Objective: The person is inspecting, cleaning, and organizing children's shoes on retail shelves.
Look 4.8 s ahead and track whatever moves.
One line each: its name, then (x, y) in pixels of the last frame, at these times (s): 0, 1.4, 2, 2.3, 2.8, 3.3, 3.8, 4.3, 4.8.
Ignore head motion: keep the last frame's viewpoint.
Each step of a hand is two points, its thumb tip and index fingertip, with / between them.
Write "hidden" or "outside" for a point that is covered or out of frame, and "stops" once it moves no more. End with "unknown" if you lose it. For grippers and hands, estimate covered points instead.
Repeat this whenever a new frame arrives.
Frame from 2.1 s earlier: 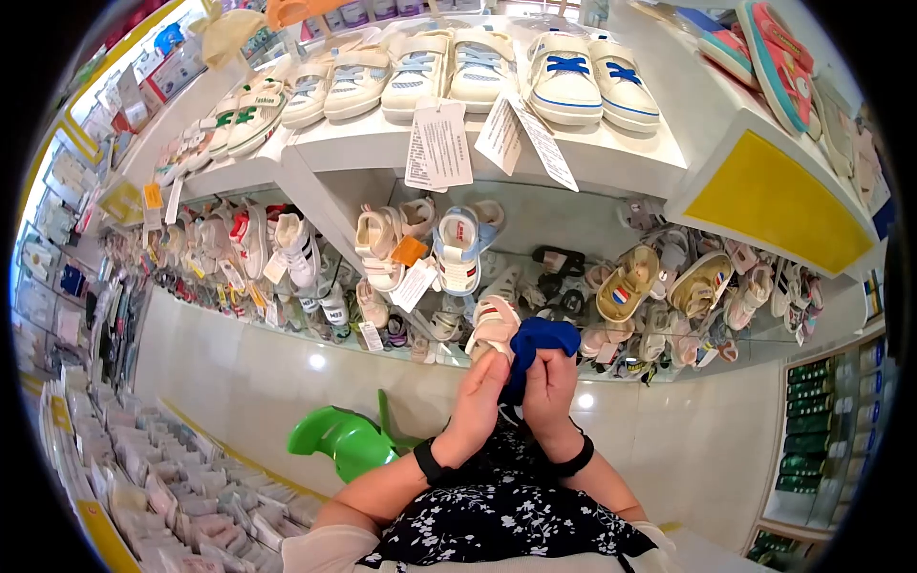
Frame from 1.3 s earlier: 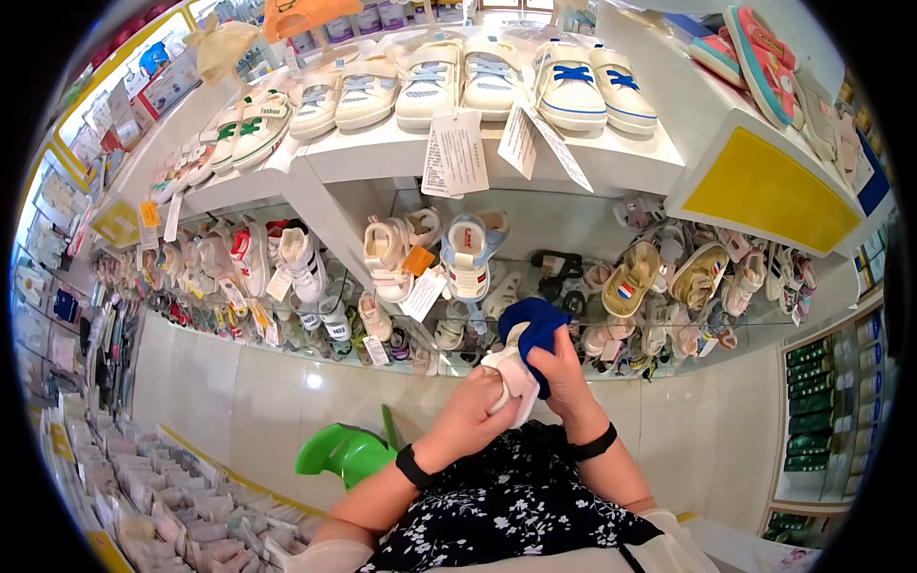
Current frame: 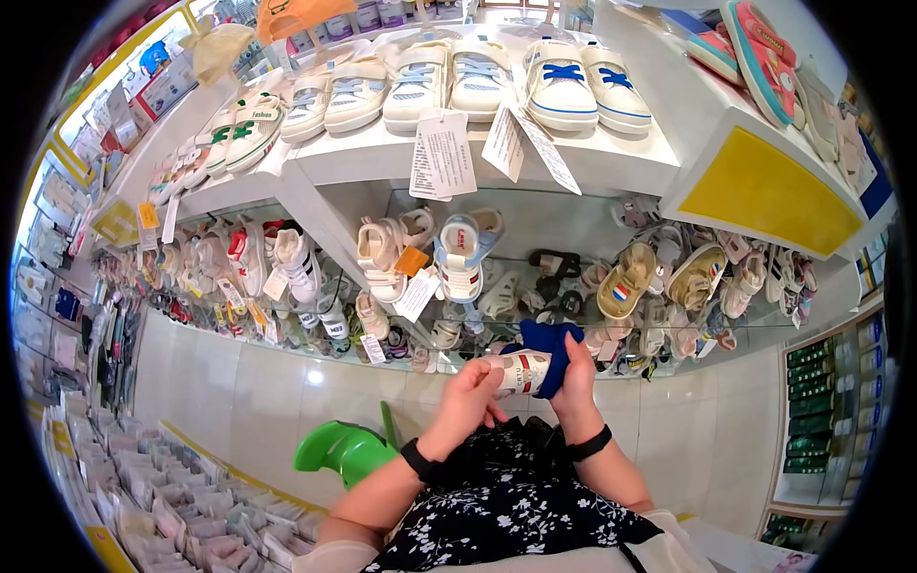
white and pink toddler sandal with red stripe: (519, 372) (492, 411) (490, 394) (488, 409) (465, 435) (446, 436) (432, 430) (398, 440) (458, 416)
dark blue cloth: (549, 350) (499, 380) (536, 382) (514, 392) (500, 417) (472, 412) (435, 418) (448, 403) (478, 391)
left hand: (499, 372)/(501, 374) (480, 426)/(480, 417) (468, 422)/(471, 413) (474, 428)/(474, 426) (463, 444)/(462, 437) (458, 449)/(451, 427) (436, 453)/(435, 436) (399, 459)/(393, 449) (445, 446)/(447, 436)
right hand: (567, 333)/(555, 325) (492, 375)/(492, 369) (561, 355)/(539, 346) (508, 408)/(498, 374) (494, 405)/(485, 389) (464, 404)/(453, 394) (419, 410)/(413, 405) (447, 369)/(440, 367) (471, 395)/(462, 383)

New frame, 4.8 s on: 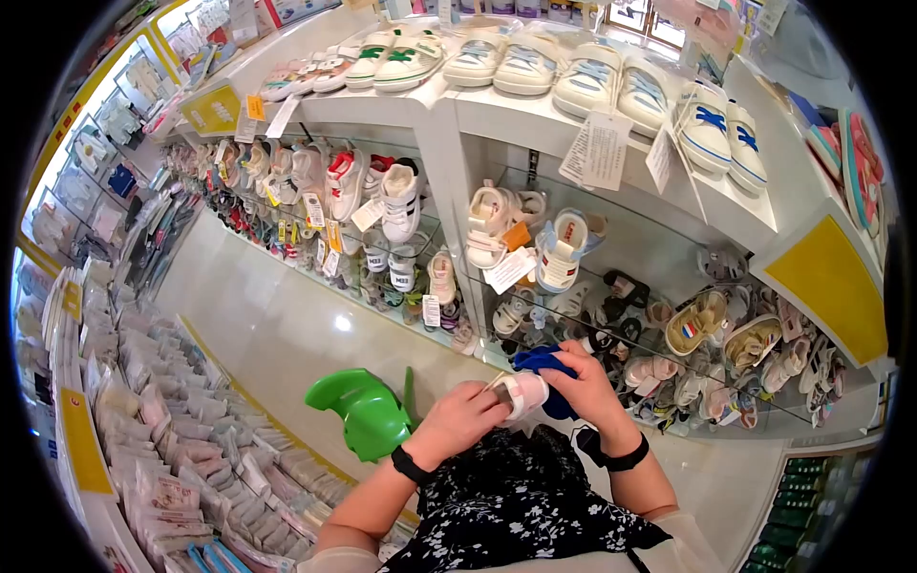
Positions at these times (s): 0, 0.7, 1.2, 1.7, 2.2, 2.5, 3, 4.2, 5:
white and pink toddler sandal with red stripe: (520, 394) (549, 381) (544, 358) (566, 372) (539, 351) (561, 359) (573, 355) (630, 380) (676, 371)
dark blue cloth: (549, 375) (617, 389) (612, 392) (610, 367) (600, 399) (608, 387) (577, 375) (667, 382) (773, 377)
left hand: (496, 420)/(504, 410) (537, 403)/(535, 393) (537, 370)/(530, 368) (553, 372)/(548, 381) (513, 344)/(523, 344) (538, 360)/(544, 358) (546, 370)/(561, 368) (605, 380)/(613, 384) (669, 385)/(663, 380)
right hand: (542, 377)/(536, 363) (620, 369)/(610, 358) (615, 376)/(610, 365) (606, 377)/(598, 359) (614, 398)/(601, 381) (610, 387)/(609, 372) (576, 397)/(570, 376) (668, 390)/(673, 375) (794, 342)/(807, 329)

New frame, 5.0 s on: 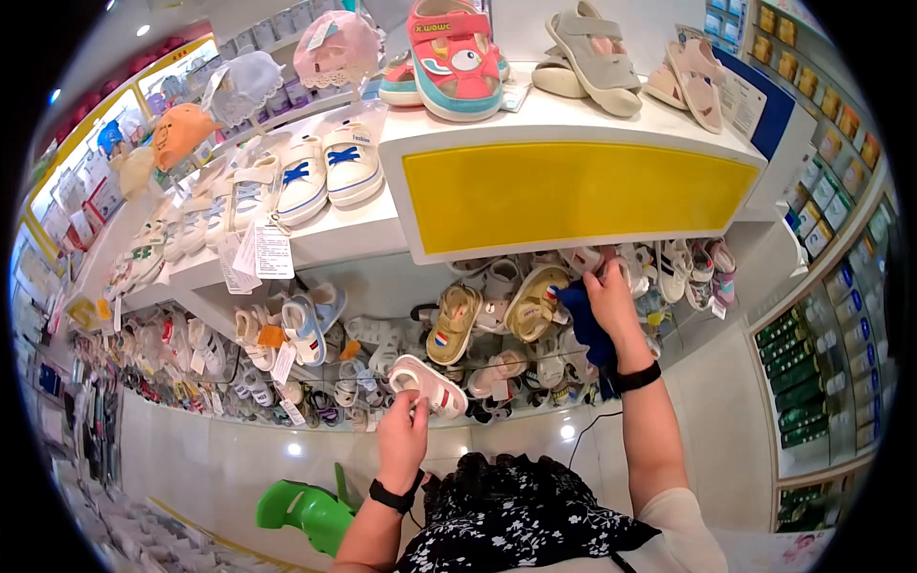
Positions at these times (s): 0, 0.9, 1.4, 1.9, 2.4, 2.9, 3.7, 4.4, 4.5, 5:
white and pink toddler sandal with red stripe: (428, 385) (479, 403) (500, 396) (507, 446) (378, 410) (345, 423) (297, 445) (294, 445) (289, 448) (290, 455)
white and pink toddler sandal with red stripe and tag: (586, 261) (628, 261) (652, 280) (481, 431) (330, 423) (293, 430) (254, 453) (254, 463) stops
dark blue cloth: (587, 322) (618, 331) (637, 345) (550, 424) (432, 413) (353, 464) (322, 481) (288, 466) (280, 469) (281, 476)
left hand: (424, 401)/(418, 399) (474, 409)/(482, 402) (492, 398)/(500, 395) (443, 406)/(485, 413) (326, 425)/(350, 407) (295, 431)/(320, 417) (258, 453)/(276, 435) (264, 459)/(281, 442) (260, 460)/(274, 445) (257, 465)/(273, 451)
right hand: (590, 274)/(607, 247) (637, 287)/(640, 278) (662, 318)/(666, 310) (526, 408)/(517, 403) (435, 391)/(438, 373) (352, 457)/(353, 440) (312, 460)/(317, 457) (284, 474)/(284, 447) (281, 477)/(274, 452) (288, 491)/(278, 467)

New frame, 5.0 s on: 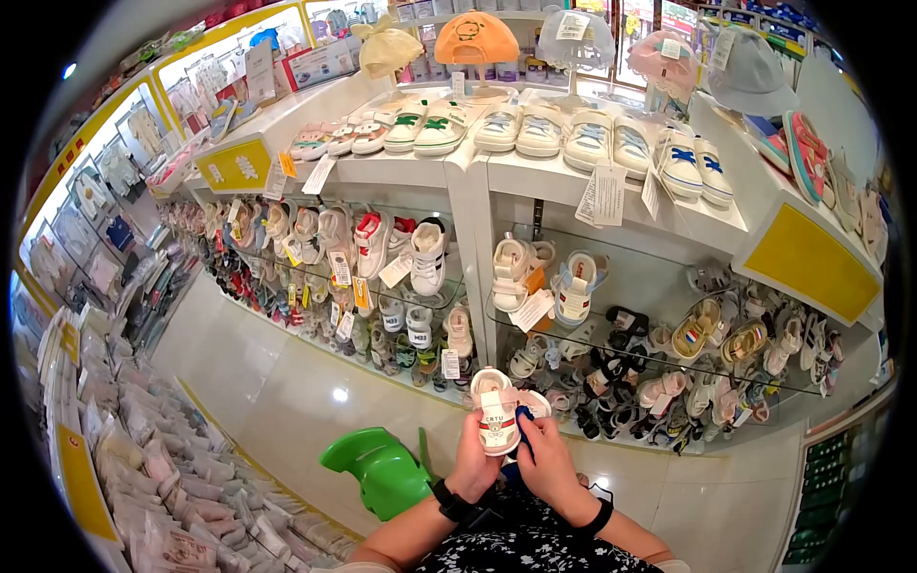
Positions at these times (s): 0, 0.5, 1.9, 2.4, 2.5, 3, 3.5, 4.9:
white and pink toddler sandal with red stripe: (533, 407) (530, 399) (523, 388) (473, 402) (476, 400) (466, 405) (479, 406) (500, 390)
white and pink toddler sandal with red stripe and tag: (496, 413) (493, 407) (499, 401) (505, 395) (511, 395) (499, 394) (514, 400) (541, 410)
dark blue cloth: (521, 428) (520, 431) (526, 422) (540, 441) (527, 421) (547, 442) (544, 434) (571, 459)
left hand: (479, 410)/(505, 398) (476, 404)/(502, 393) (483, 398)/(509, 389) (489, 392)/(507, 384) (495, 392)/(516, 386) (484, 393)/(504, 384) (499, 397)/(517, 390) (523, 442)/(524, 404)
right hand: (523, 446)/(523, 417) (521, 454)/(520, 425) (515, 453)/(527, 418) (548, 440)/(544, 416) (536, 444)/(525, 421) (557, 446)/(548, 423) (553, 444)/(546, 417) (596, 445)/(580, 417)

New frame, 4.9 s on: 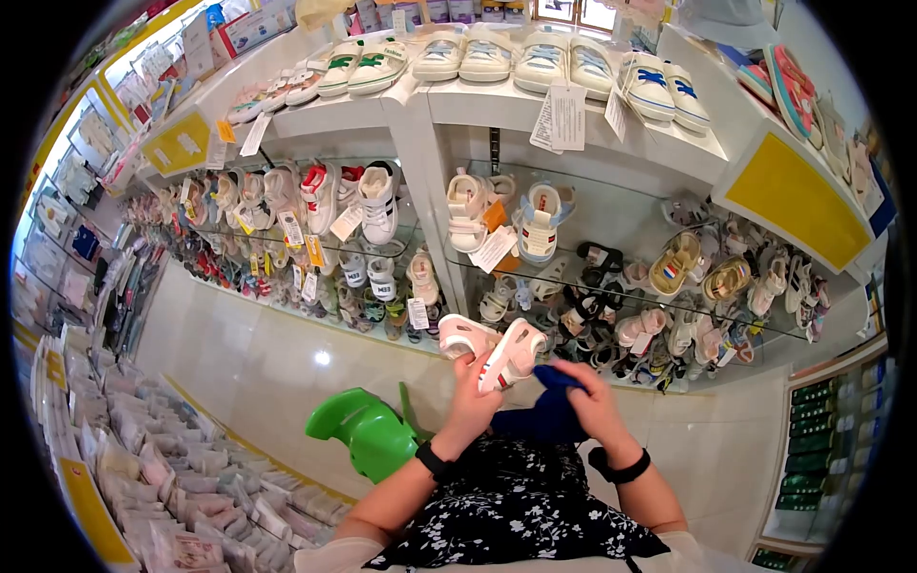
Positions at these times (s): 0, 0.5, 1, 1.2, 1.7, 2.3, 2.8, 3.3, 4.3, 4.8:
white and pink toddler sandal with red stripe: (466, 338) (485, 337) (475, 337) (477, 342) (493, 347) (491, 342) (486, 348) (485, 349) (485, 338) (486, 328)
white and pink toddler sandal with red stripe and tag: (512, 357) (518, 377) (508, 363) (509, 366) (498, 381) (491, 374) (493, 390) (505, 382) (507, 365) (508, 348)
dark blue cloth: (549, 410) (552, 351) (537, 356) (532, 371) (571, 371) (568, 386) (542, 377) (581, 357) (602, 258) (603, 259)
left hand: (495, 393)/(493, 352) (492, 394)/(504, 363) (490, 384)/(494, 357) (491, 387)/(493, 360) (466, 396)/(491, 369) (460, 389)/(485, 358) (468, 401)/(492, 370) (473, 402)/(495, 370) (479, 388)/(494, 358) (479, 378)/(501, 341)
right hand: (574, 393)/(554, 363) (569, 373)/(549, 356) (543, 382)/(533, 361) (534, 398)/(521, 382) (579, 374)/(574, 352) (575, 364)/(573, 350) (533, 378)/(524, 362) (586, 283)/(577, 287) (615, 204)/(623, 192) (597, 265)/(603, 243)

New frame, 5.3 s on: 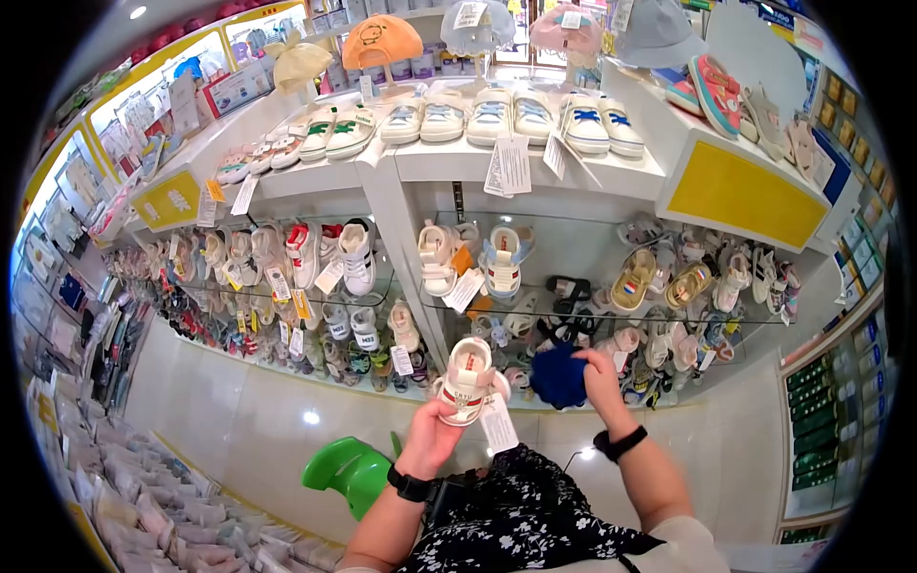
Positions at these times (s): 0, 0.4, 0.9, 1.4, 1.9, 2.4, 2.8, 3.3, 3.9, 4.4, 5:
white and pink toddler sandal with red stripe: (494, 384) (471, 381) (468, 367) (492, 353) (523, 331) (563, 306) (533, 342) (545, 306) (561, 251) (559, 260) (558, 252)
white and pink toddler sandal with red stripe and tag: (466, 381) (509, 383) (563, 269) (551, 259) (581, 265) (615, 275) (552, 262) (557, 254) (580, 241) stops
dark blue cloth: (557, 375) (556, 435) (585, 327) (580, 321) (593, 313) (642, 339) (581, 304) (596, 315) (637, 396) (630, 401) (633, 422)
left hand: (452, 407)/(466, 379) (501, 412)/(505, 384) (465, 381)/(468, 368) (485, 370)/(492, 363) (519, 346)/(530, 340) (558, 321)/(566, 319) (530, 357)/(539, 356) (544, 322)/(554, 317) (570, 276)/(575, 272) (572, 279)/(577, 272) (568, 275)/(574, 265)
right hand: (583, 366)/(571, 356) (531, 395)/(534, 380) (578, 265)/(583, 264) (565, 246)/(570, 246) (596, 260)/(600, 260) (633, 274)/(635, 275) (566, 250)/(568, 245) (582, 253)/(584, 245) (643, 352)/(639, 350) (641, 362)/(637, 361) (643, 379)/(638, 379)

